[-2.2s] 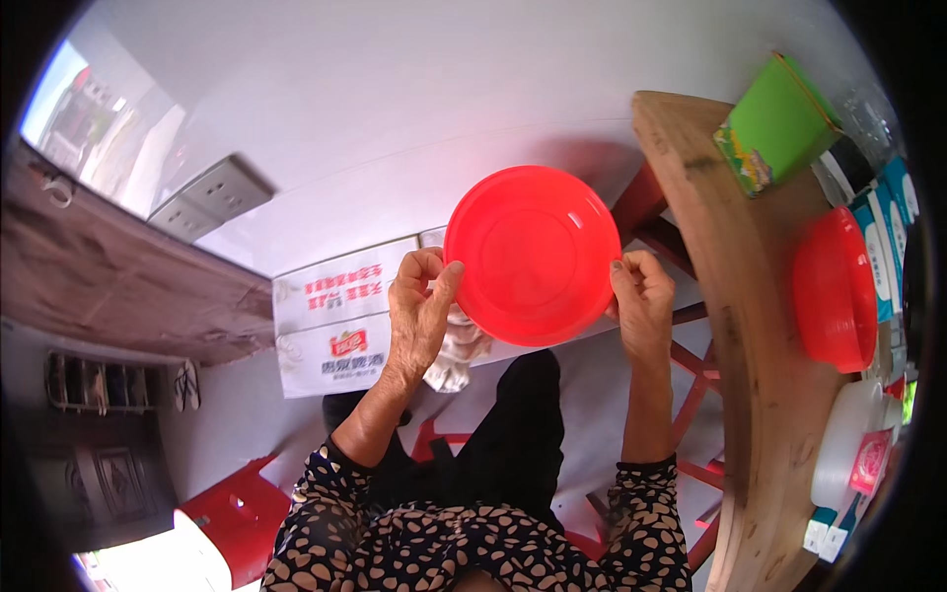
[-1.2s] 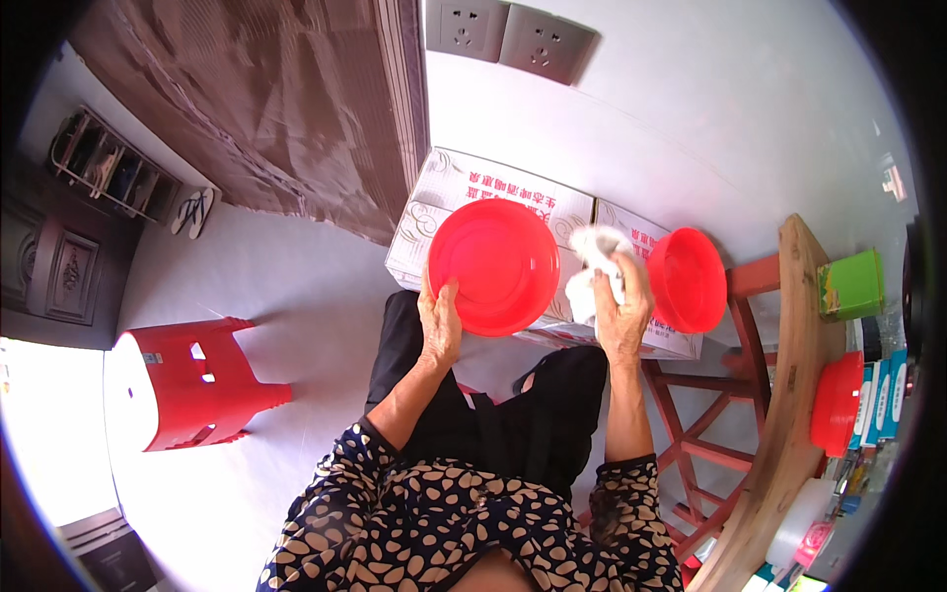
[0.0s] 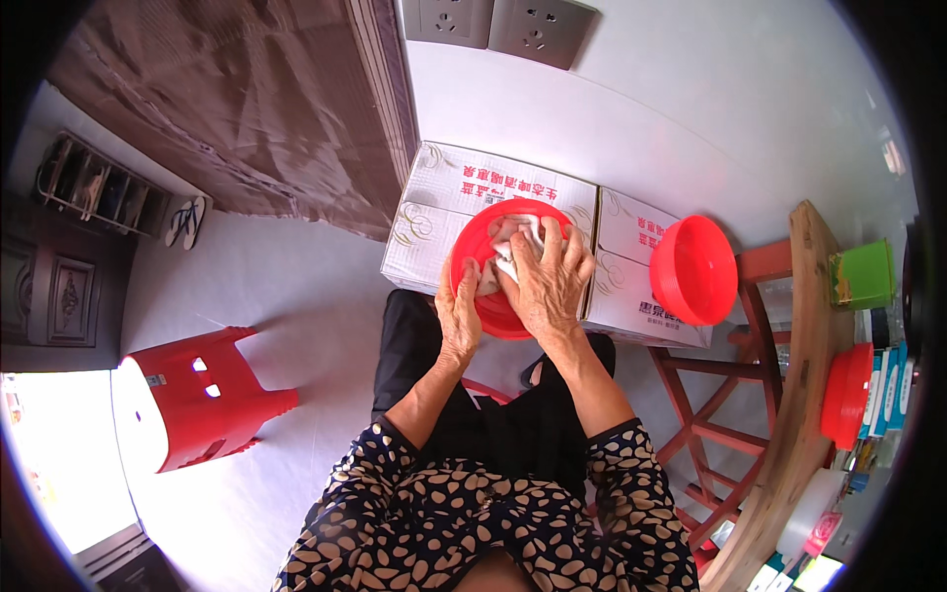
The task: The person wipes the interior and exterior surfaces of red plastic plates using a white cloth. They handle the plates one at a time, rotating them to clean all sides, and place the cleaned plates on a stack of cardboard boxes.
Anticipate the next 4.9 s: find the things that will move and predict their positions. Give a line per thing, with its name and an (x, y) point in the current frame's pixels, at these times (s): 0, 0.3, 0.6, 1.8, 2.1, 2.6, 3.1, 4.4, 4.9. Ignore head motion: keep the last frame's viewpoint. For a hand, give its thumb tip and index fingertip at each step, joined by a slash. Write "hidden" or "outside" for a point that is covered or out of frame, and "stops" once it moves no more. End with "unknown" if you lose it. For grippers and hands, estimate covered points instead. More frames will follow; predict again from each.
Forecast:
shallow red plastic bowl: (512, 268) (515, 271) (516, 273) (522, 273) (525, 288) (521, 287) (536, 308) (542, 297) (567, 312)
white cloth: (515, 258) (495, 284) (494, 272) (528, 258) (507, 330) (504, 284) (521, 288) (510, 299) (547, 301)
left hand: (469, 265)/(466, 246) (455, 268)/(466, 249) (450, 269)/(469, 257) (462, 271)/(465, 249) (461, 277)/(469, 258) (452, 286)/(462, 261) (464, 303)/(473, 274) (498, 303)/(485, 267) (526, 309)/(509, 269)
right hand: (503, 267)/(523, 239) (483, 302)/(483, 285) (487, 290)/(482, 269) (522, 267)/(532, 243) (501, 330)/(503, 321) (504, 306)/(504, 285) (519, 299)/(523, 268) (509, 317)/(509, 294) (545, 327)/(554, 305)

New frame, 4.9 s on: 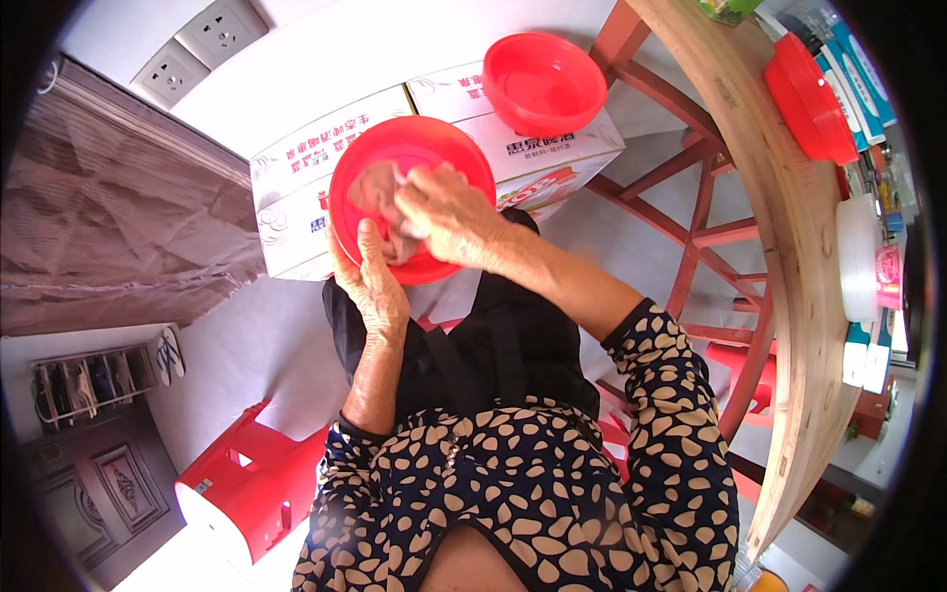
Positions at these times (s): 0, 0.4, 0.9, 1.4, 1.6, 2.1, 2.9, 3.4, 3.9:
shallow red plastic bowl: (413, 200) (409, 215) (402, 225) (418, 220) (413, 218) (404, 227) (393, 232) (396, 238) (403, 227)
white cloth: (397, 204) (377, 216) (421, 229) (379, 206) (361, 202) (426, 229) (411, 239) (438, 258) (441, 250)
left hand: (363, 223)/(340, 202) (349, 236)/(351, 217) (350, 242)/(342, 222) (352, 244)/(353, 219) (362, 251)/(351, 218) (356, 253)/(333, 225) (343, 253)/(329, 229) (340, 251)/(333, 224) (350, 242)/(338, 215)
right hand: (412, 227)/(402, 203) (373, 227)/(364, 211) (430, 237)/(425, 223) (382, 225)/(370, 201) (350, 211)/(343, 197) (427, 239)/(432, 222) (412, 237)/(412, 221) (444, 259)/(439, 244) (442, 250)/(441, 236)

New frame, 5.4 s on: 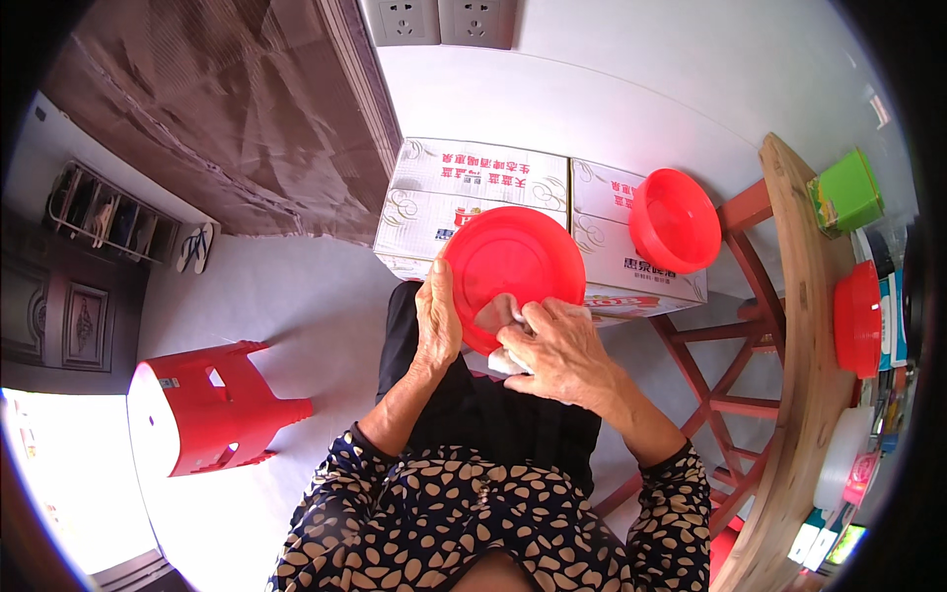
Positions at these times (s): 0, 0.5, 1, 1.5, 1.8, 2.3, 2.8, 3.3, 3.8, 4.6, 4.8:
shallow red plastic bowl: (512, 280) (513, 277) (527, 252) (533, 288) (522, 277) (529, 319) (525, 302) (507, 295) (490, 258) (496, 273) (504, 280)
white cloth: (511, 334) (543, 313) (533, 291) (572, 268) (516, 296) (562, 302) (553, 270) (517, 294) (551, 240) (516, 290) (537, 238)
left hand: (438, 258)/(458, 239) (501, 334)/(503, 310) (525, 315)/(534, 278) (530, 341)/(538, 316) (512, 336)/(521, 313) (529, 366)/(538, 332) (535, 361)/(530, 341) (517, 345)/(511, 318) (487, 303)/(482, 260) (473, 293)/(485, 276) (481, 298)/(493, 280)
right hand: (510, 353)/(514, 343) (539, 322)/(544, 305) (511, 309)/(526, 286) (553, 258)/(550, 233) (504, 318)/(510, 273) (540, 305)/(532, 269) (548, 252)/(548, 235) (489, 307)/(503, 284) (544, 238)/(550, 221) (498, 268)/(507, 243) (531, 208)/(541, 190)

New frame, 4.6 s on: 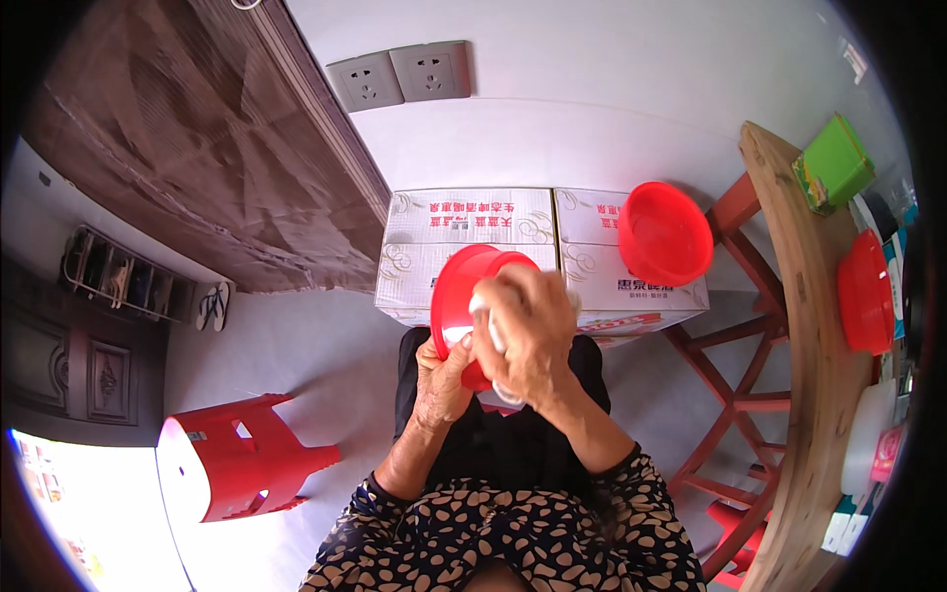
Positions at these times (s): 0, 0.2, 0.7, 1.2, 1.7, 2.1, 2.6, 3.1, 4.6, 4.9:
shallow red plastic bowl: (485, 317) (493, 323) (492, 313) (511, 331) (521, 350) (511, 334) (508, 340) (495, 339) (513, 349) (503, 348)
white cloth: (500, 333) (517, 281) (486, 326) (551, 304) (576, 305) (534, 345) (551, 301) (520, 349) (575, 307) (528, 359)
left hand: (466, 338)/(476, 320) (472, 342)/(483, 323) (470, 340)/(478, 322) (509, 373)/(512, 365) (514, 410)/(510, 402) (524, 392)/(514, 361) (522, 396)/(513, 368) (514, 403)/(502, 372) (513, 425)/(507, 395) (516, 412)/(505, 347)
right hand: (482, 314)/(485, 291) (508, 253)/(517, 234) (467, 343)/(466, 329) (528, 280)/(524, 270) (552, 307)/(539, 291) (489, 366)/(487, 351) (530, 277)/(527, 262) (481, 342)/(488, 331) (549, 294)/(539, 277) (501, 351)/(496, 337)

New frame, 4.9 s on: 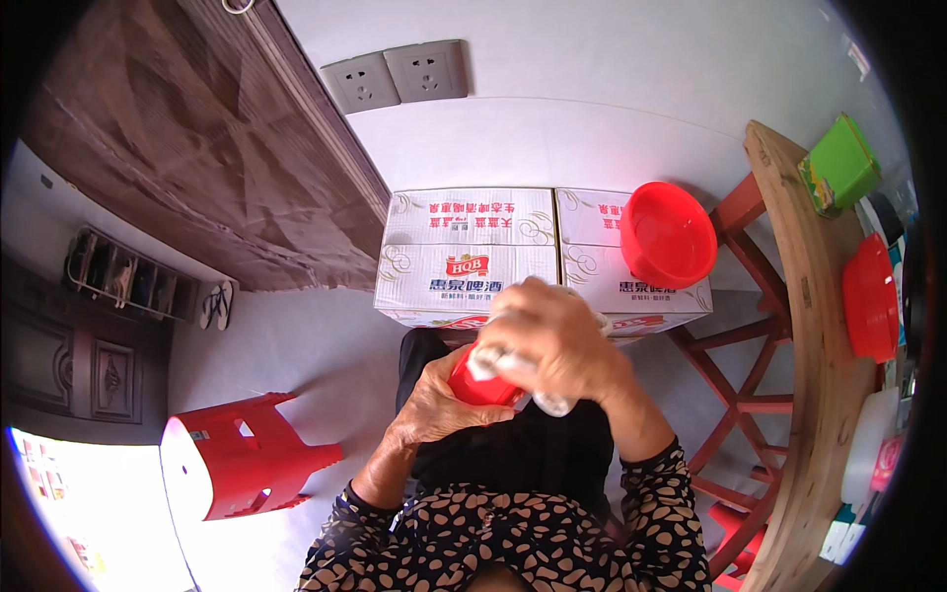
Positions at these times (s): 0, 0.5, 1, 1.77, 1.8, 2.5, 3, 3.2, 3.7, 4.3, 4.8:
shallow red plastic bowl: (500, 352) (498, 348) (489, 341) (458, 312) (459, 313) (481, 323) (485, 338) (496, 334) (496, 353) (457, 315) (478, 343)
white cloth: (524, 364) (552, 308) (508, 345) (528, 358) (532, 353) (502, 373) (501, 312) (483, 356) (522, 323) (466, 345) (473, 332)
left hand: (513, 417)/(503, 351) (509, 415)/(500, 383) (499, 408)/(488, 378) (421, 361)/(421, 312) (421, 360)/(423, 311) (436, 339)/(448, 315) (449, 346)/(472, 329) (419, 336)/(475, 321) (471, 355)/(499, 371) (397, 317)/(461, 311) (434, 338)/(472, 339)
right hand: (497, 356)/(491, 342) (533, 285)/(529, 270) (453, 371)/(460, 359) (530, 340)/(545, 303) (531, 338)/(545, 304) (478, 383)/(467, 349) (502, 296)/(493, 270) (471, 378)/(457, 354) (513, 292)/(509, 284) (467, 401)/(450, 368) (478, 316)/(470, 293)

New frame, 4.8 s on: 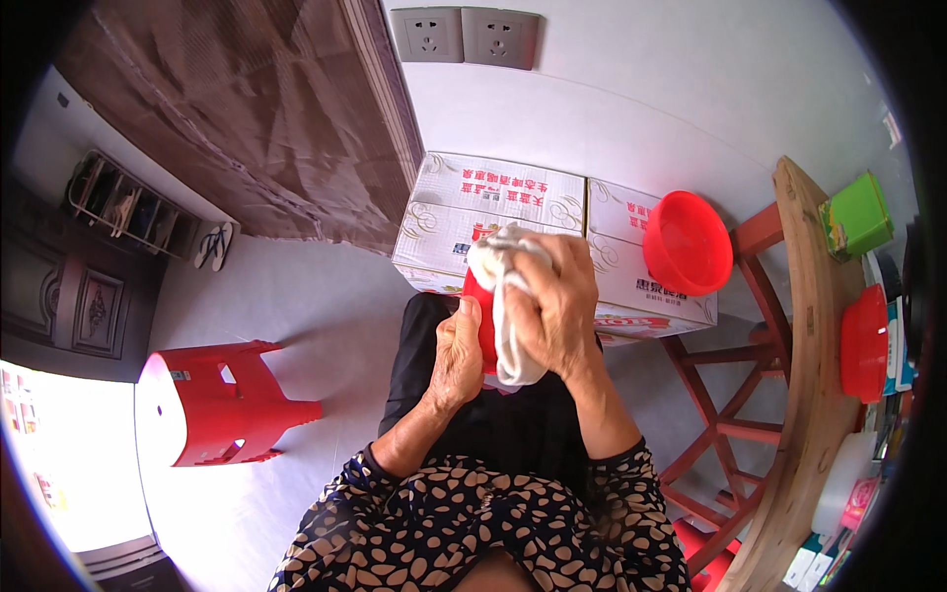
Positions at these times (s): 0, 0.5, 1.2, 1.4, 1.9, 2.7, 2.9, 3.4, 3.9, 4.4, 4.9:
shallow red plastic bowl: (503, 311) (488, 283) (514, 293) (518, 287) (515, 276) (507, 296) (511, 304) (517, 304) (516, 301) (515, 295) (505, 294)
white cloth: (509, 296) (547, 320) (538, 305) (570, 311) (575, 336) (519, 273) (528, 303) (509, 304) (491, 316) (505, 284) (480, 323)
left hand: (461, 299)/(496, 306) (434, 278)/(465, 265) (503, 312)/(525, 313) (544, 337)/(536, 314) (523, 333)/(511, 284) (468, 290)/(452, 258) (470, 295)/(457, 263) (470, 296)/(472, 274) (458, 292)/(473, 272) (448, 296)/(465, 276) (447, 292)/(452, 264)
right hand: (518, 281)/(513, 257) (560, 281)/(547, 267) (538, 301)/(550, 261) (583, 283)/(586, 248) (576, 293)/(583, 268) (530, 299)/(519, 256) (529, 345)/(527, 291) (505, 313)/(511, 272) (486, 327)/(477, 312) (506, 276)/(509, 242) (482, 340)/(463, 313)

